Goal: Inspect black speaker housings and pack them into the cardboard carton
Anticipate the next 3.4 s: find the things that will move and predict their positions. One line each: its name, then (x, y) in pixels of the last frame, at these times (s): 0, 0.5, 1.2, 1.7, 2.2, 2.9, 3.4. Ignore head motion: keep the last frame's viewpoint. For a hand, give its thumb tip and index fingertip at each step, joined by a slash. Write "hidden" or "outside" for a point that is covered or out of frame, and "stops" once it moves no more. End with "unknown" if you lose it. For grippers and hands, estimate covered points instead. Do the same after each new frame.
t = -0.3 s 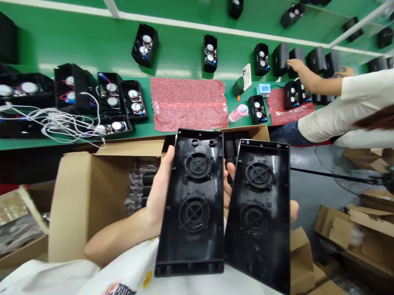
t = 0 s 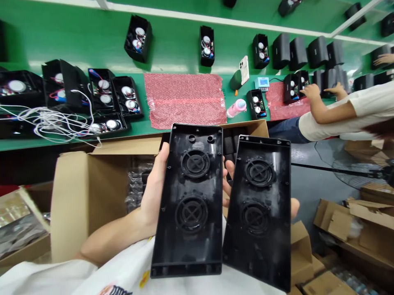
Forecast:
black speaker housing half: (190, 200) (199, 184) (225, 167) (243, 159) (248, 157) hidden hidden
black speaker housing half: (259, 211) (248, 199) (231, 170) (247, 159) (251, 157) hidden hidden
black speaker housing pair: hidden hidden hidden hidden hidden (155, 175) (147, 174)
left hand: (172, 143)/(221, 157) (178, 151)/(216, 163) (223, 158)/(219, 153) (246, 159)/(238, 149) (186, 165)/(178, 167) (161, 174)/(159, 172) (146, 178)/(141, 175)
right hand: (298, 201)/(230, 164) (254, 201)/(238, 159) (221, 181)/(238, 158) (243, 163)/(253, 157) (247, 157)/(258, 154) unknown

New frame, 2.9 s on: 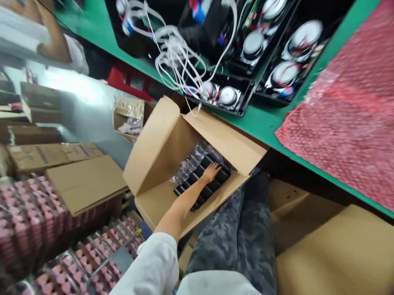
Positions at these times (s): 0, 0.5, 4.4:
left hand: (223, 173)/(222, 168) (209, 174)/(207, 165) unknown

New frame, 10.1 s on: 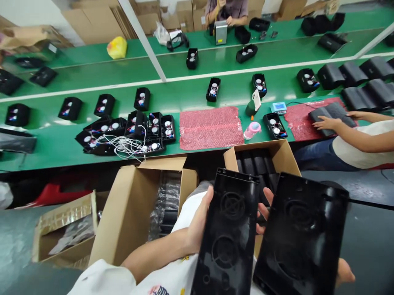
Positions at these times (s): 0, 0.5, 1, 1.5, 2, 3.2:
black speaker housing half: (228, 234) (225, 226) (225, 219) (232, 225) (231, 201) (263, 226)
black speaker housing half: hidden (297, 232) (285, 225) (293, 224) (241, 203) (264, 232)
left hand: (215, 182)/(258, 209) (213, 172)/(254, 195) (213, 172)/(249, 186) (215, 176)/(250, 191) (238, 188)/(232, 170) (236, 198)/(232, 197)

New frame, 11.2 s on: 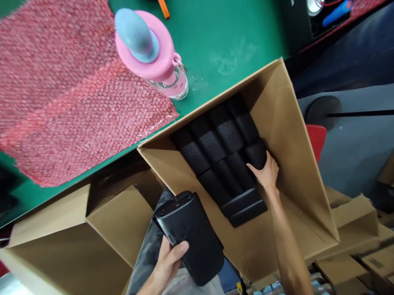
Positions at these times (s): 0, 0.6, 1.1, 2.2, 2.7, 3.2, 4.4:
black speaker housing pair: hidden hidden hidden hidden (150, 232) (158, 236) hidden
left hand: (184, 241)/(183, 218) (186, 241)/(182, 216) (181, 235)/(181, 216) (91, 272)/(100, 264) (153, 225)/(153, 220) (160, 229)/(159, 224) unknown

